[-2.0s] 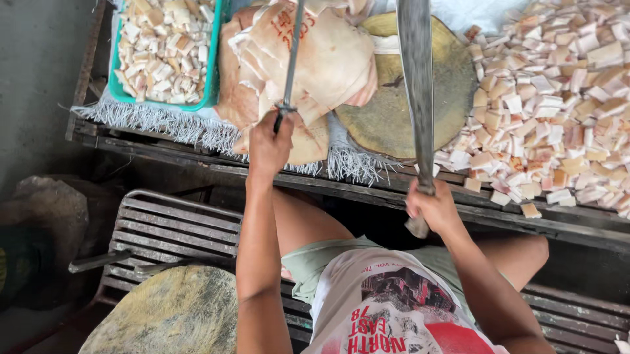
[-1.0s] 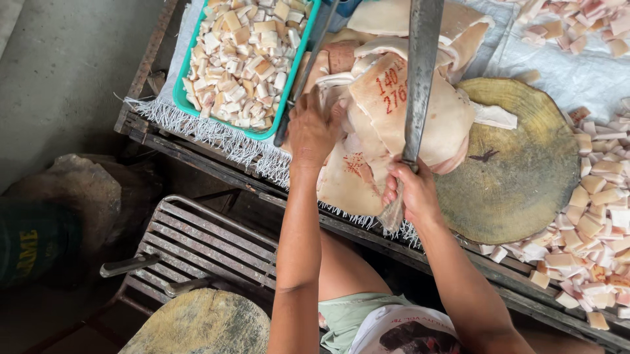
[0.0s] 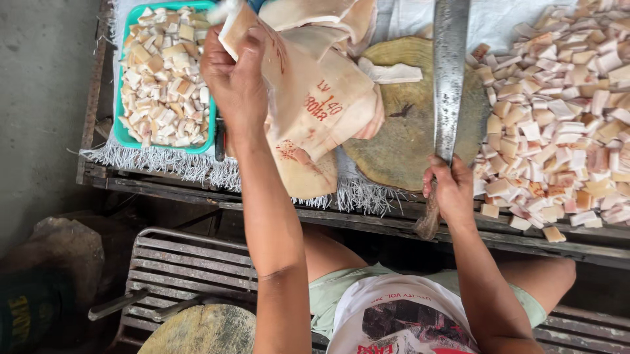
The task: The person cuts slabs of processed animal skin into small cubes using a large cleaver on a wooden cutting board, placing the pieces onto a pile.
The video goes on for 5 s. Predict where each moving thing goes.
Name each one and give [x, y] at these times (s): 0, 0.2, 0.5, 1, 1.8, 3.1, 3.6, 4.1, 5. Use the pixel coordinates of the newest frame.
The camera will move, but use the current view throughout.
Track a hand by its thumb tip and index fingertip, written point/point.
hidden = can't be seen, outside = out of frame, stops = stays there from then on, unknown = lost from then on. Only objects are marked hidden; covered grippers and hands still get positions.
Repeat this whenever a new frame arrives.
large cleaver: [447, 108] [495, 123] [523, 153] [461, 159] [497, 185] [452, 150] [454, 182] [456, 148] [347, 67]
rectangular pale skin slab: [251, 44] [317, 67] [420, 149] [420, 150] [430, 148] [390, 169] [384, 168] [399, 127] hidden
large skin slabs stamped LV 140: [325, 103] [325, 103] [325, 103] [325, 103] [325, 103] [325, 103] [325, 103] [325, 103] [276, 84]
left hand: [256, 40]/[251, 31] [389, 109]/[379, 88] [433, 175]/[416, 152] [402, 167]/[392, 167] [412, 171]/[401, 171] [394, 172]/[389, 165] [390, 171]/[382, 160] [403, 125]/[394, 114] [323, 123]/[318, 116]
right hand: [433, 162]/[429, 159] [475, 177]/[465, 178] [510, 213]/[506, 219] [477, 232]/[486, 219] [490, 224]/[504, 227] [469, 210]/[476, 213] [475, 239]/[486, 242] [460, 205]/[462, 212] [338, 101]/[334, 94]

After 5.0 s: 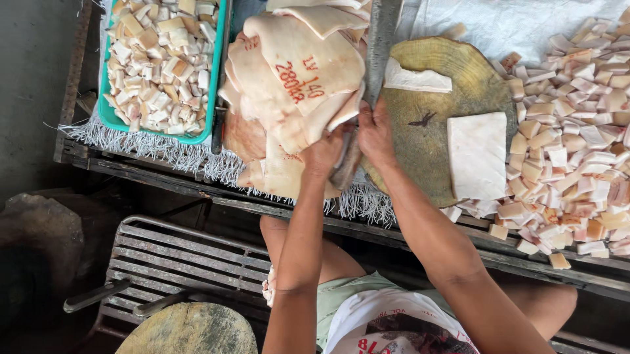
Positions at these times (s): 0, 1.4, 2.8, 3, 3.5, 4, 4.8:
large cleaver: [376, 69] [555, 126] outside [503, 198] outside [516, 192] [531, 188]
large skin slabs stamped LV 140: [297, 77] [257, 68] stops
small white skin slab: [477, 155] [477, 155] [462, 183] [458, 191] [472, 181] [473, 186] [489, 181]
left hand: [341, 124]/[337, 116] [493, 151]/[494, 107] [455, 192]/[439, 169] [458, 192]/[441, 166] [451, 184]/[436, 176] [454, 180]/[445, 164] [465, 184]/[452, 165]
right hand: [361, 104]/[358, 95] [530, 173]/[522, 182] [595, 299]/outside [506, 277]/[524, 245] [612, 303]/outside [514, 273]/[534, 244] [526, 269]/[550, 242]

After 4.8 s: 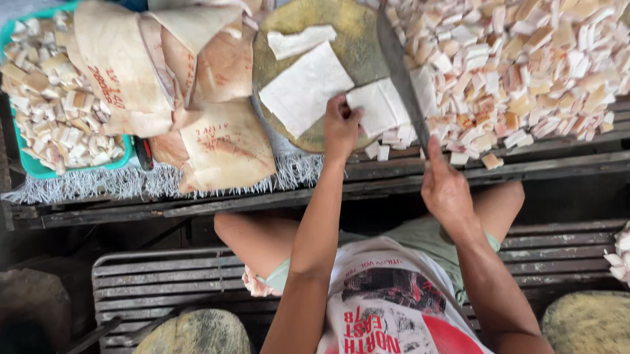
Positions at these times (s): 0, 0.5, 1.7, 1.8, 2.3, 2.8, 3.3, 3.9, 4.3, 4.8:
large cleaver: [406, 93] [385, 111] [462, 43] [442, 44] [341, 6] outside [361, 41] [409, 90] [381, 101] [439, 92]
rectangular pale skin slab: [306, 88] [306, 88] [306, 88] [306, 88] [306, 88] [306, 88] [313, 82] [332, 85] [341, 115] [341, 120]
small white skin slab: [386, 104] [397, 96] [418, 86] [410, 86] [301, 39] [271, 39] [272, 58] stops
left hand: [361, 113]/[347, 101] [352, 120]/[337, 107] [417, 91]/[386, 69] [415, 89]/[389, 65] [323, 48]/[289, 15] [275, 66]/[239, 54] [296, 104]/[260, 103] [325, 96]/[316, 85] [322, 136]/[318, 128] [321, 133]/[311, 132]
right hand: [429, 170]/[435, 136] [416, 187]/[418, 154] [434, 95]/[448, 83] [421, 98]/[432, 87] [328, 57]/[340, 39] [299, 37]/[306, 31] [359, 92]/[360, 83] [413, 146]/[413, 122] [411, 174]/[415, 140] [447, 174]/[467, 146]

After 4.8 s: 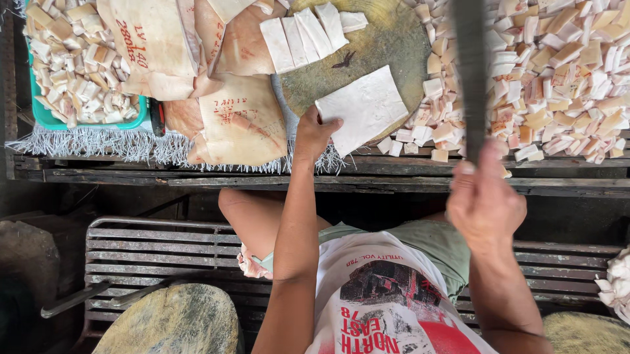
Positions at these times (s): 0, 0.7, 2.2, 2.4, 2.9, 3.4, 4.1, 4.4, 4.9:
large cleaver: [474, 88] [413, 96] [398, 99] [399, 95] [533, 80] [392, 89] [395, 104] [445, 99] [446, 88]
rectangular pale skin slab: [361, 109] [358, 119] [354, 112] [359, 112] [357, 110] [358, 117] [367, 113] [378, 128] [380, 116]
left hand: [341, 119]/[331, 117] [341, 123]/[334, 111] [345, 115]/[337, 107] [347, 114]/[334, 111] [340, 114]/[321, 97] [342, 115]/[328, 102] [347, 131]/[344, 86] [354, 130]/[388, 95] [362, 111]/[374, 85]
right hand: [468, 174]/[495, 146] [429, 167]/[436, 137] [421, 172]/[428, 141] [418, 175]/[427, 144] [478, 179]/[521, 162] [418, 165]/[422, 134] [425, 174]/[427, 138] [446, 161]/[462, 130] [442, 157]/[462, 121]

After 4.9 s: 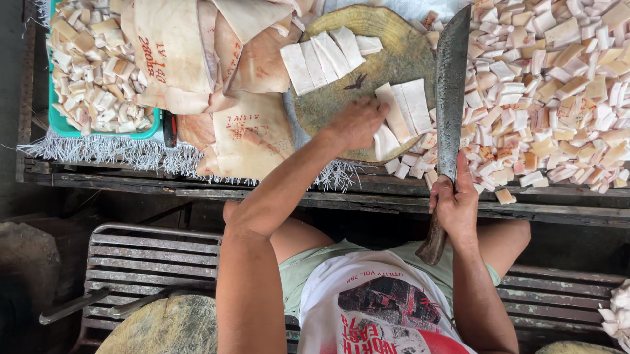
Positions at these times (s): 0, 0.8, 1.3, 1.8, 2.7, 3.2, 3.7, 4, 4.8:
large cleaver: [449, 118] [472, 118] [468, 119] [431, 102] [433, 109] [465, 123] [456, 125] [410, 141] [463, 133]
white skin strip: hidden hidden hidden hidden [384, 113] [393, 140] [392, 143] stops
white skin strip: hidden hidden [414, 125] [371, 96] [335, 97] stops
left hand: [367, 135]/[379, 111] [383, 122]/[423, 93] [390, 117]/[427, 97] [351, 104]/[364, 86] [383, 128]/[379, 103] [381, 159]/[380, 128] [378, 158]/[379, 137] [378, 161]/[379, 143] [378, 158]/[374, 143]
right hand: [444, 183]/[464, 150] [460, 179]/[484, 148] [455, 177]/[478, 148] [427, 160]/[444, 124] [431, 175]/[447, 138] [460, 202]/[482, 176] [460, 206]/[475, 176] [430, 212]/[433, 177] [455, 219]/[479, 195]

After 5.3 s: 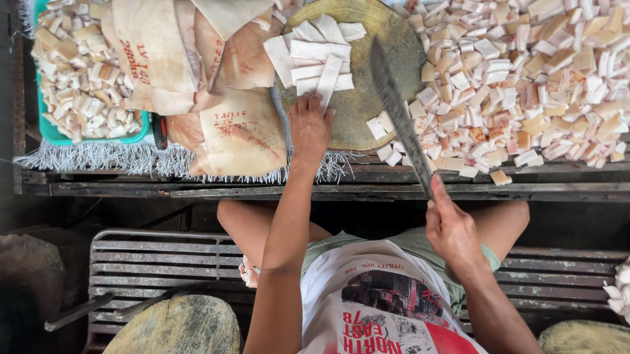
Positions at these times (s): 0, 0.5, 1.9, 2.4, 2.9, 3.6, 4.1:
large cleaver: [403, 126] [439, 119] [405, 125] [405, 124] [399, 125] [422, 120] [419, 108]
white skin strip: [328, 83] [353, 104] [376, 132] [379, 131] [383, 126] hidden hidden
white skin strip: [320, 85] [320, 85] [320, 85] [320, 85] [320, 85] [354, 99] [386, 130]
left hand: [332, 113]/[319, 97] [354, 123]/[351, 110] [368, 144]/[364, 123] [375, 142]/[370, 122] [361, 141]/[357, 118] [343, 110]/[343, 101] [367, 151]/[363, 126]
right hand: [434, 210]/[438, 175] [451, 178]/[459, 150] [432, 196]/[435, 162] [432, 197]/[435, 166] [426, 198]/[433, 165] [440, 181]/[444, 152] [439, 187]/[447, 155]

